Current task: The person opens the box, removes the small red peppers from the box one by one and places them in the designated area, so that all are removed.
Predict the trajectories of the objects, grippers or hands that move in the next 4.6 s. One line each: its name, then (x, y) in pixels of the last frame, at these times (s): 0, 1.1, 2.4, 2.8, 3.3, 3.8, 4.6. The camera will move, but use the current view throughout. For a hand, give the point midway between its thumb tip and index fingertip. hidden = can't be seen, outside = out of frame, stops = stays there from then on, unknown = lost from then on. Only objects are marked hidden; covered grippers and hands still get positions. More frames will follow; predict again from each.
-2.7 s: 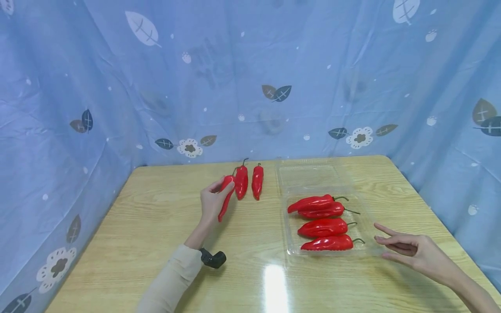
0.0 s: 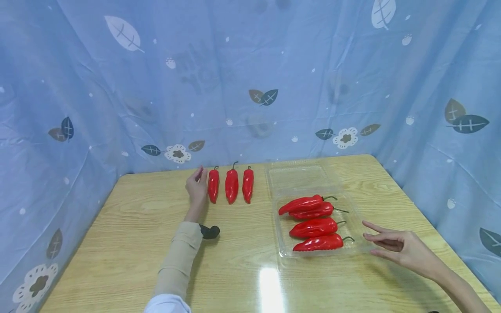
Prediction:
red chili pepper: (301, 203) (301, 203) (306, 204) (310, 205) (313, 209) (316, 213) (303, 204)
left hand: (204, 169) (279, 227) (325, 203) (326, 204) (330, 205) (333, 217) (318, 199)

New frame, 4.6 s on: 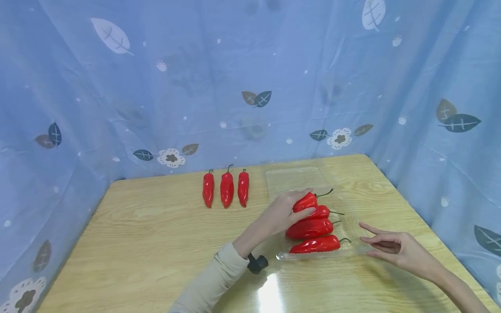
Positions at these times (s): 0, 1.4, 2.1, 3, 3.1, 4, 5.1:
red chili pepper: (300, 206) (203, 214) (185, 185) (193, 191) stops
left hand: (315, 201) (208, 200) (184, 174) (192, 182) (192, 182) (190, 183) (213, 188)

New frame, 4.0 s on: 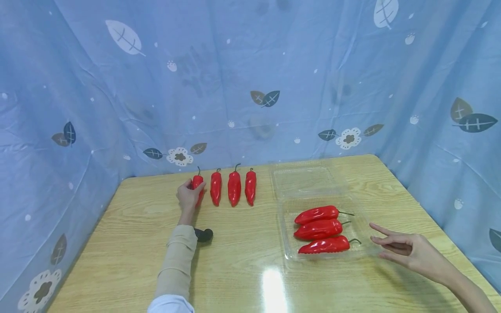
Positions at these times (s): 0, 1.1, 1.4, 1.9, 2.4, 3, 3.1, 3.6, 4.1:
red chili pepper: (326, 245) (326, 245) (326, 245) (326, 245) (326, 245) (331, 246) (332, 245) (334, 242) (337, 231)
left hand: (197, 182) (220, 187) (253, 203) (293, 225) (327, 237) (356, 244) (357, 244) (356, 241) (359, 233)

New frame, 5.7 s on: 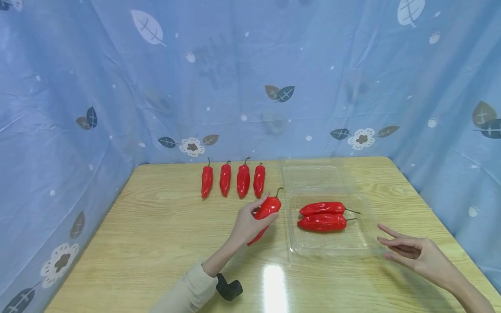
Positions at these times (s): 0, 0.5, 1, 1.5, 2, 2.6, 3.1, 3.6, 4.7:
left hand: (275, 204) (261, 205) (261, 200) (262, 203) (263, 204) (260, 204) (258, 197) (298, 205) (342, 227)

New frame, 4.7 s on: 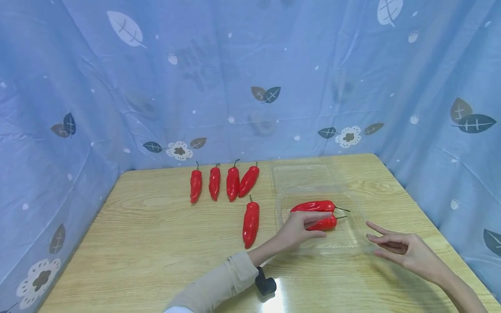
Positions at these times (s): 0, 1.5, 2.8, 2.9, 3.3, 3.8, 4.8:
red chili pepper: (319, 224) (326, 237) (321, 221) (319, 221) (302, 224) (266, 228) (223, 222)
left hand: (332, 226) (347, 238) (341, 225) (338, 223) (319, 223) (284, 223) (226, 203)

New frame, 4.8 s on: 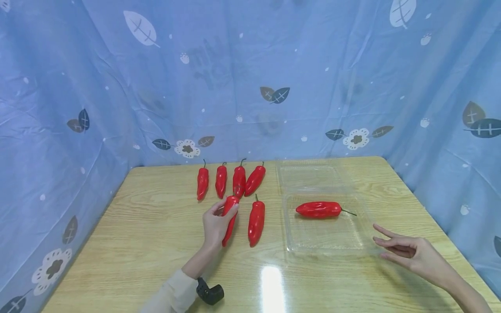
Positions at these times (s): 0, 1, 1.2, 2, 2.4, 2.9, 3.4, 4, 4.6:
left hand: (232, 201) (234, 206) (233, 206) (255, 216) (300, 240) (335, 240) (345, 215) (337, 217) (342, 220)

